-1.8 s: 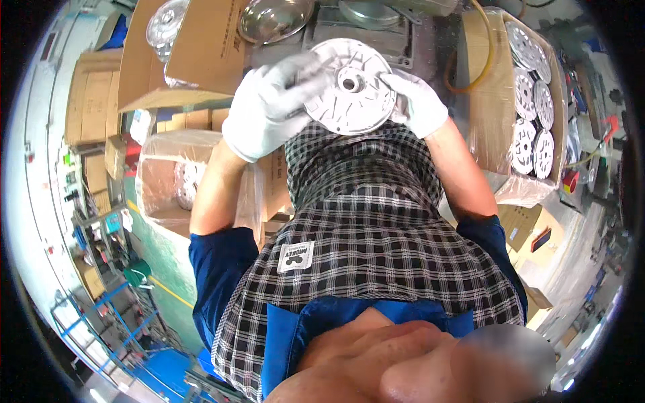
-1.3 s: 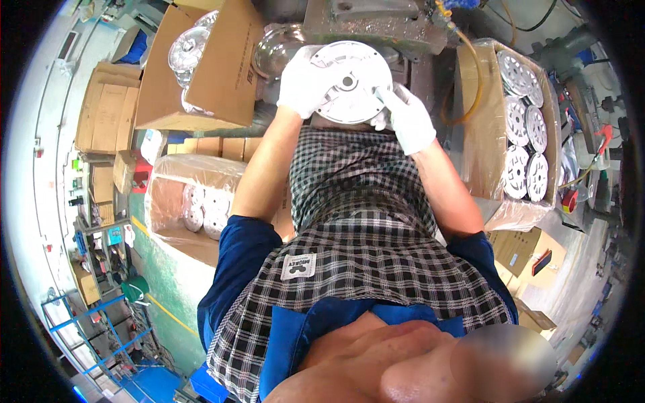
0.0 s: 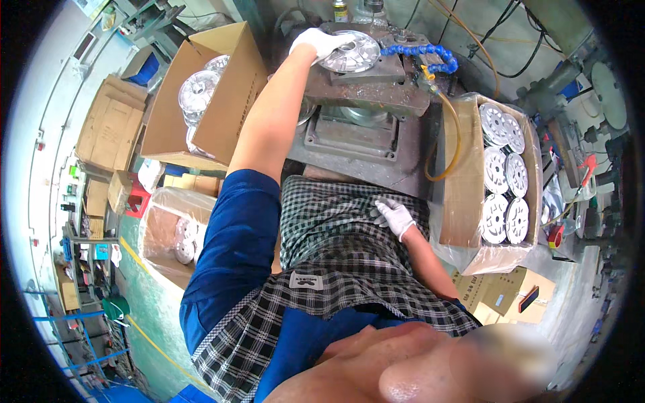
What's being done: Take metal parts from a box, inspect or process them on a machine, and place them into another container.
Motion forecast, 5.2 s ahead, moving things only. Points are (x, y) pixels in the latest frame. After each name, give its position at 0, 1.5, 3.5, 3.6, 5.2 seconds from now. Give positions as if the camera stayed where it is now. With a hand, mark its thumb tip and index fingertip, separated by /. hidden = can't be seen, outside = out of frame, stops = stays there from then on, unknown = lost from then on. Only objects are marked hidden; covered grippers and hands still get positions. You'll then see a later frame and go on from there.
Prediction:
round silver metal disc: (349, 51) (352, 53) (408, 189) (428, 181) hidden
left hand: (354, 41)/(324, 44) (355, 42)/(330, 44) (346, 175)/(357, 192) (350, 177)/(356, 194) (198, 241)/(196, 242)
right hand: (378, 202)/(374, 203) (383, 204)/(371, 212) (433, 200)/(435, 184) (457, 196)/(458, 181) (423, 206)/(421, 195)

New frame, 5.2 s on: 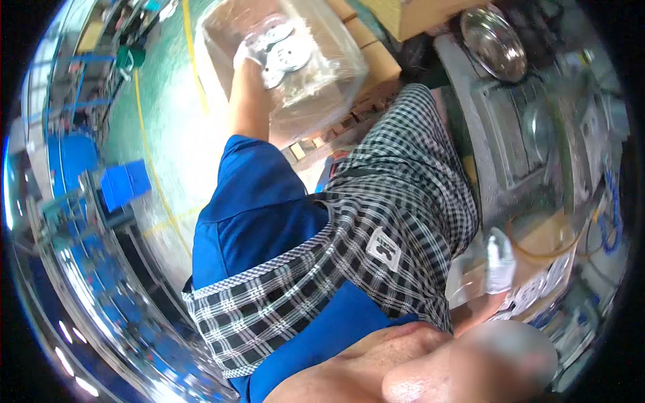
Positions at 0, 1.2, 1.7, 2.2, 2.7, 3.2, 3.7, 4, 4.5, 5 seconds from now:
round silver metal disc: hidden (251, 45) (499, 148) (523, 157) (572, 87) (568, 74) (564, 62) (567, 79) (577, 97) (576, 95)
left hand: (260, 58)/(255, 57) (229, 44)/(231, 42) (475, 150)/(480, 144) (532, 158)/(543, 99) (586, 91)/(571, 68) (594, 146)/(584, 124) (582, 70)/(563, 37) (579, 77)/(570, 58) (591, 98)/(573, 58) (588, 94)/(564, 62)
right hand: (493, 242)/(497, 230) (486, 223)/(489, 214) (516, 169)/(489, 156) (521, 182)/(522, 162) (539, 235)/(536, 220) (514, 303)/(531, 295) (504, 338)/(520, 325) (499, 287)/(499, 274) (450, 231)/(447, 224) (446, 224)/(445, 216)

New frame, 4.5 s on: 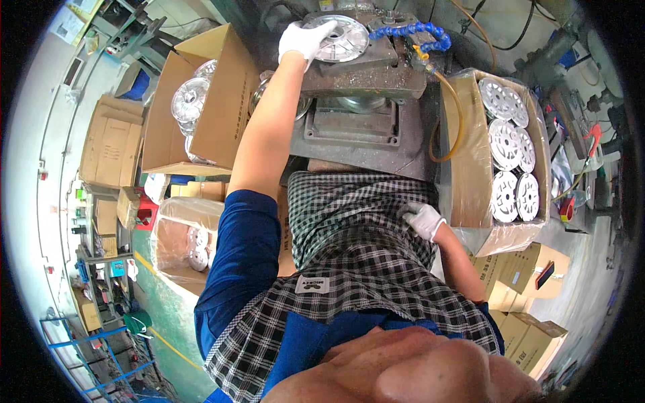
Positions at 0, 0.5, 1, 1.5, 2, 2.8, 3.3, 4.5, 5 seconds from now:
left hand: (333, 25)/(308, 26) (334, 25)/(310, 37) (334, 24)/(308, 37) (332, 27)/(307, 39) (330, 30)/(303, 43) (330, 28)/(304, 37) stops
right hand: (406, 215)/(403, 213) (402, 214)/(398, 211) (408, 214)/(404, 211) (407, 214)/(404, 210) (407, 213)/(406, 210) (406, 216)/(408, 213) (397, 213)/(398, 209) (387, 200)/(390, 199) (386, 200)/(390, 198)

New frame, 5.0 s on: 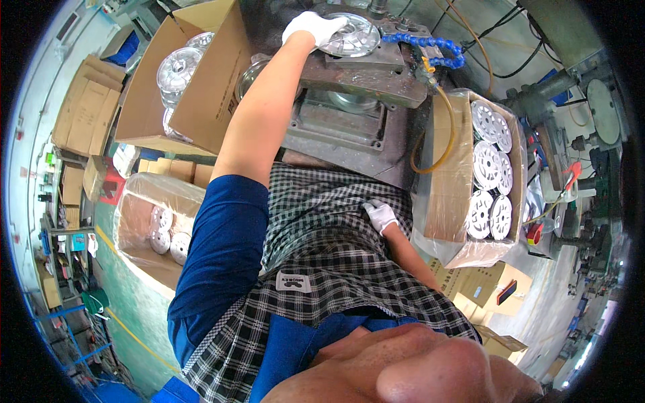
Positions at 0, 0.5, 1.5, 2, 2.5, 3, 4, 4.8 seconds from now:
round silver metal disc: (349, 35) (346, 35) (277, 91) (354, 201) (499, 218) (487, 216) stops
round silver metal disc: (180, 248) (180, 248) (180, 248) hidden hidden hidden (189, 243) (168, 228)
left hand: (345, 23)/(318, 26) (343, 21)/(316, 22) (246, 68)/(243, 67) (342, 162)/(351, 169) (320, 164)/(321, 184) (296, 156)/(307, 164) (187, 233)/(185, 230) (174, 236)/(175, 236)
right hand: (365, 204)/(368, 202) (365, 202)/(368, 201) (367, 204)/(368, 202) (381, 213)/(378, 196) (509, 223)/(508, 220) (495, 214)/(504, 216) (391, 211)/(389, 210) (394, 205)/(393, 201)

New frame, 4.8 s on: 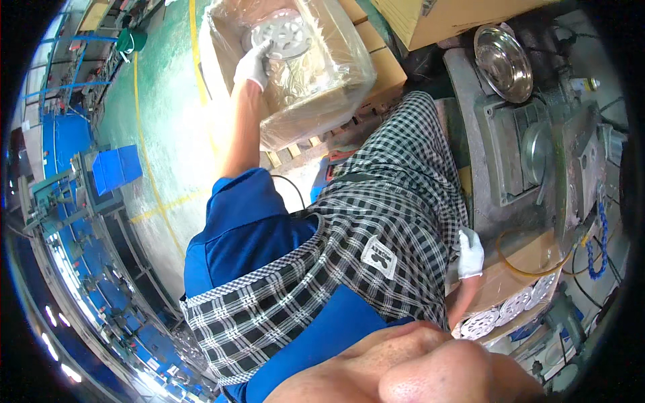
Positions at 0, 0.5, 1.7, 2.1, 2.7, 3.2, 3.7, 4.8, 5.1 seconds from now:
round silver metal disc: (281, 35) (541, 117) (602, 191) (602, 191) (598, 174) stops
left hand: (280, 46)/(279, 47) (441, 57)/(431, 49) (591, 136)/(581, 103) (591, 140)/(574, 101) (588, 131)/(570, 97) unknown
right hand: (461, 235)/(461, 229) (473, 218)/(470, 203) (463, 217)/(459, 207) (450, 219)/(446, 213) (441, 206)/(440, 203) (445, 204)/(441, 203) (442, 205)/(439, 203) (446, 206)/(442, 204) (448, 207)/(442, 205)

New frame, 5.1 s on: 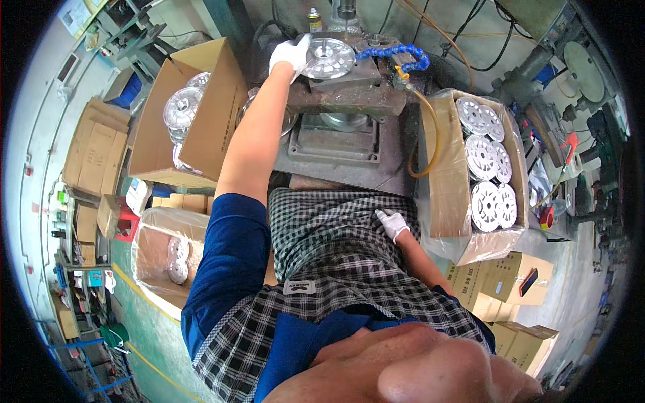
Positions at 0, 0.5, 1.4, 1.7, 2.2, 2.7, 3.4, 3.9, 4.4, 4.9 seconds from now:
round silver metal disc: (326, 58) (331, 58) (289, 82) (277, 124) (298, 143) (348, 197) (491, 121) (491, 120) hidden hidden
round silver metal disc: (178, 272) (178, 272) (178, 272) (178, 272) (178, 272) (178, 272) (178, 272) (178, 272) (178, 272) (161, 273)
left hand: (308, 37)/(296, 46) (304, 43)/(300, 48) (266, 65)/(259, 68) (251, 101)/(253, 101) (278, 117)/(286, 117) (330, 163)/(342, 175) (257, 178)/(271, 187) (230, 188)/(239, 197) (205, 278)/(202, 278) (177, 280)/(179, 271)
right hand: (376, 211)/(376, 214) (377, 212)/(378, 214) (378, 213)/(380, 214) (377, 211)/(376, 213) (373, 189)/(378, 164) (388, 194)/(385, 177) (502, 121)/(500, 125) (495, 125)/(500, 130) (398, 219)/(392, 211) (392, 203)/(391, 199)

